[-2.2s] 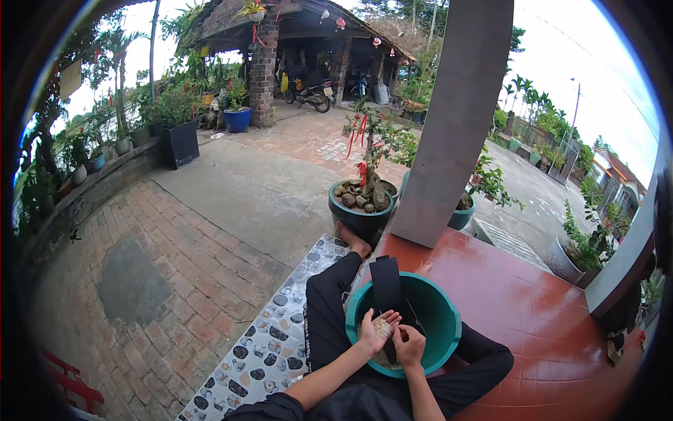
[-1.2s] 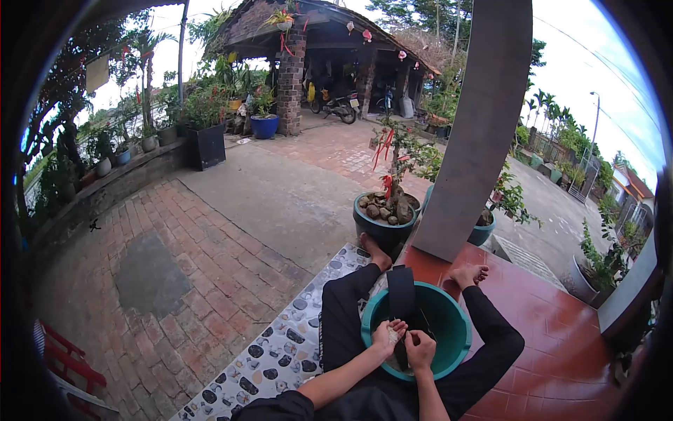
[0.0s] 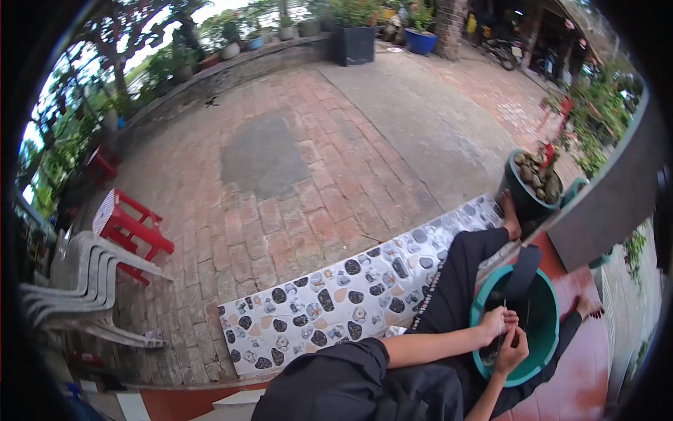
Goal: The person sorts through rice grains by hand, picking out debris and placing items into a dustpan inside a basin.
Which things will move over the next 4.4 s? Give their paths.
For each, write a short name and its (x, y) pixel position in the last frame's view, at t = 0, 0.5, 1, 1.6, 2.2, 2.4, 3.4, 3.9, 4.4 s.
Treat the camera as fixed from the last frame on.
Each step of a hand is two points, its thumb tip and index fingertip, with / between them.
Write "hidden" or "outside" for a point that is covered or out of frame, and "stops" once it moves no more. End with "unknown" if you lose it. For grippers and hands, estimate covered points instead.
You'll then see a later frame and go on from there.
right hand: (514, 328)/(515, 327) (505, 335)/(510, 333) (501, 336)/(505, 334) (525, 335)/(525, 335) (504, 335)/(509, 332) stops

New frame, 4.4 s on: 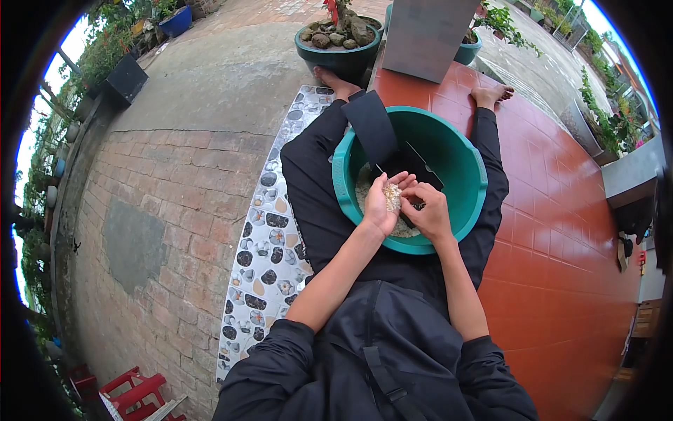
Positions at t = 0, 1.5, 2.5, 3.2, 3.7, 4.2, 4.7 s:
left hand: (383, 173)/(406, 173) (386, 174)/(406, 173) (386, 174)/(405, 173) (385, 173)/(404, 172) (384, 174)/(403, 172) (375, 175)/(393, 169) (373, 177)/(390, 171)
right hand: (404, 200)/(406, 194) (404, 201)/(405, 195) (403, 199)/(404, 195) (410, 192)/(411, 187) (426, 182)/(427, 180) (422, 186)/(424, 184) (409, 218)/(402, 213)

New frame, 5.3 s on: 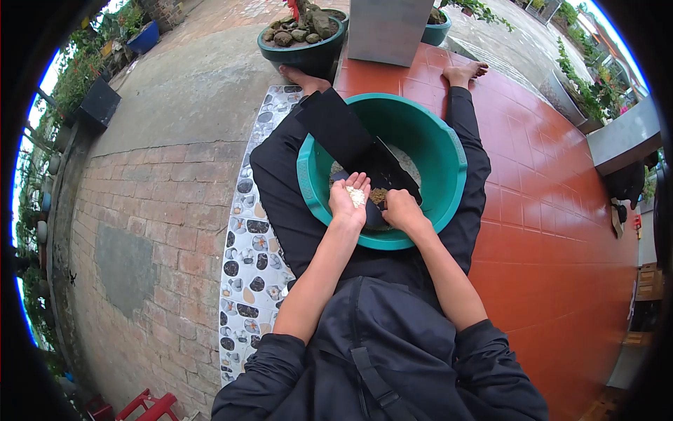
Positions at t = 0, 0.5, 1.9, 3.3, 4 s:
right hand: (386, 210)/(390, 205) (383, 189)/(382, 185) (383, 188)/(382, 186) (381, 192)/(384, 190) (402, 178)/(399, 182)

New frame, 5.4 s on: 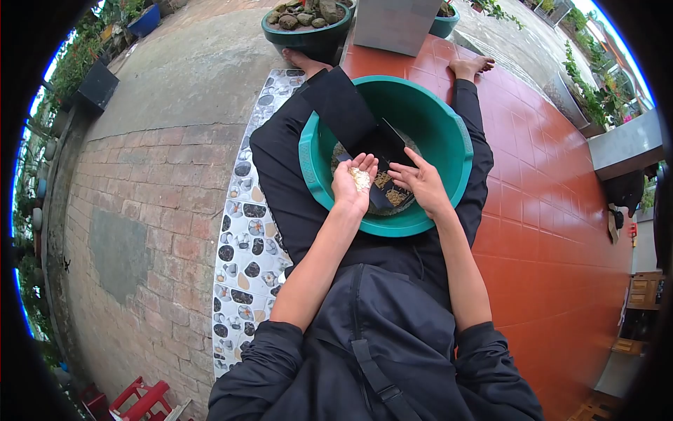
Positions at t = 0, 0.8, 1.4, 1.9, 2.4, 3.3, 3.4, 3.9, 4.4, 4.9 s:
right hand: (402, 169)/(407, 150) (395, 185)/(381, 180) (399, 176)/(397, 174) (401, 182)/(399, 182) (392, 173)/(391, 173) (386, 174)/(387, 175) (389, 175)/(389, 173) (399, 172)/(397, 175) (394, 198)/(394, 197) (406, 177)/(402, 174)

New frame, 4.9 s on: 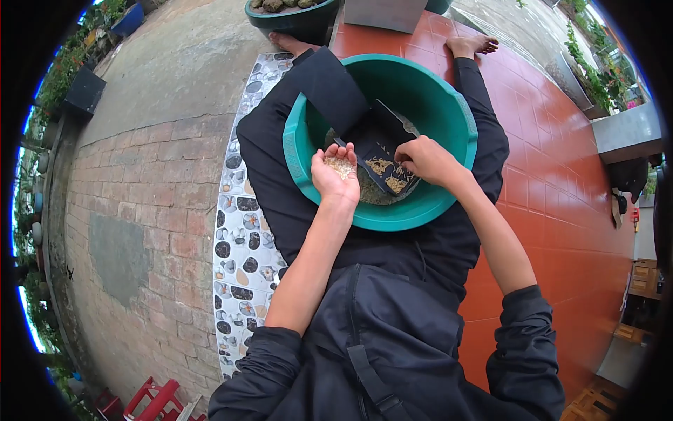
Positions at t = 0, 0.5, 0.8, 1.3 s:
left hand: (321, 150)/(333, 147) (324, 148)/(336, 149) (325, 146)/(336, 149) (333, 142)/(339, 147)
right hand: (406, 164)/(401, 161) (394, 178)/(392, 174) (396, 178)/(394, 177) (387, 172)/(388, 174)

